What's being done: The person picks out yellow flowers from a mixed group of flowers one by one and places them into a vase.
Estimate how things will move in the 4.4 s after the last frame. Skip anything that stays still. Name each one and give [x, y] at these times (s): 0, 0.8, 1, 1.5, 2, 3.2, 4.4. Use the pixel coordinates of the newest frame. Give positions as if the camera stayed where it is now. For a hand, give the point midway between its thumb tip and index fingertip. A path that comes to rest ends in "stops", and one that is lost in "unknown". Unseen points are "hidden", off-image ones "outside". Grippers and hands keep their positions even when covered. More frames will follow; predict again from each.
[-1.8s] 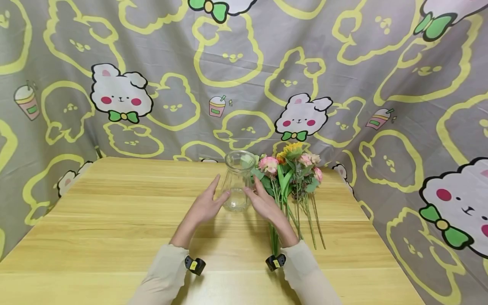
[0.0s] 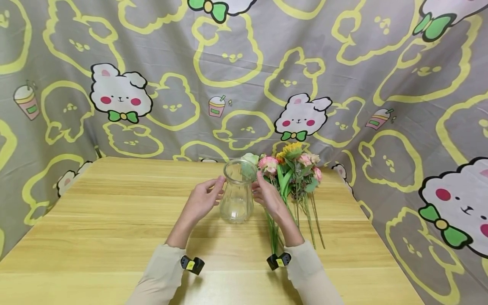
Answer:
right hand: [255, 179] [254, 179] [254, 178] [253, 178] [255, 176] [302, 189] [297, 194]

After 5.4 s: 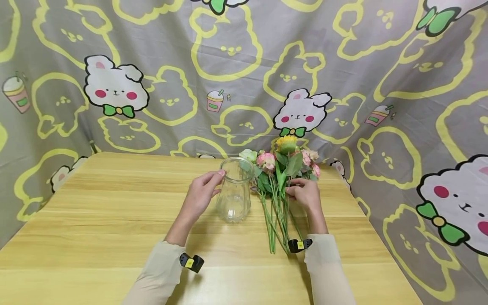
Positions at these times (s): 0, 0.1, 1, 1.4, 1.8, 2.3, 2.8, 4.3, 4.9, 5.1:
large yellow sunflower: [288, 164] [287, 162] [276, 163] [278, 158] [278, 155] [281, 144] [284, 117] [277, 110] [264, 118] [258, 120]
right hand: [289, 185] [288, 185] [281, 179] [280, 178] [278, 177] [281, 165] [282, 142] [269, 129] [255, 140] [250, 143]

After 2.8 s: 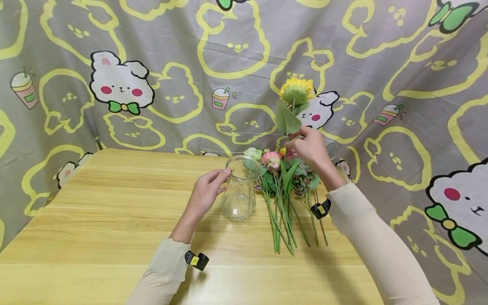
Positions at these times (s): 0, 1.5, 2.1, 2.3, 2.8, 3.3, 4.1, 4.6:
large yellow sunflower: [291, 116] [285, 109] [271, 117] [265, 119] [252, 127] [248, 133] [240, 135] [243, 135]
right hand: [289, 141] [276, 128] [261, 139] [257, 142] [246, 154] [242, 160] [241, 164] [244, 160]

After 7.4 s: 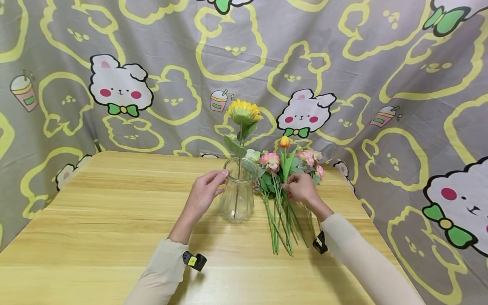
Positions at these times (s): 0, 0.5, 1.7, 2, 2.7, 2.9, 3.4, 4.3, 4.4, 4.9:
orange-yellow tulip: [285, 171] [285, 162] [291, 124] [291, 117] [276, 126] [268, 131] [254, 141] [249, 153] stops
right hand: [286, 187] [284, 175] [282, 133] [281, 126] [267, 140] [261, 146] [249, 157] [249, 160] [249, 160] [256, 161]

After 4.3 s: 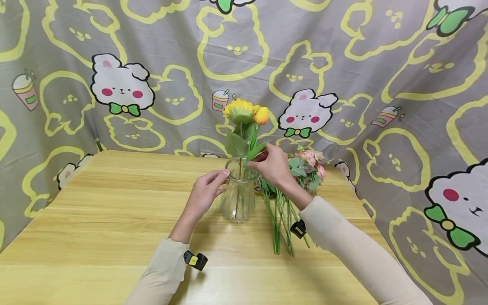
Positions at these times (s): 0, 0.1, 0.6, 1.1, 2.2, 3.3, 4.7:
pink peony stem with leaves: [274, 174] [274, 174] [274, 174] [274, 174] [275, 175] [296, 157] [313, 169]
right hand: [250, 160] [251, 160] [258, 161] [282, 158] [281, 193] [297, 180] [314, 192]

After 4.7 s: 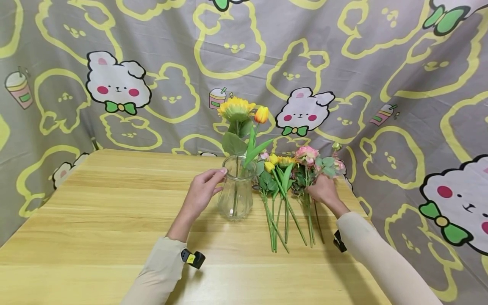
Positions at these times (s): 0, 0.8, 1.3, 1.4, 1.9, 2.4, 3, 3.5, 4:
yellow tulip: [284, 184] [284, 184] [284, 184] [284, 184] [285, 185] [286, 180] [284, 168] [294, 149] [311, 135]
right hand: [311, 190] [297, 189] [287, 198] [287, 199] [289, 199] [293, 193] [288, 183] [291, 168] [301, 149]

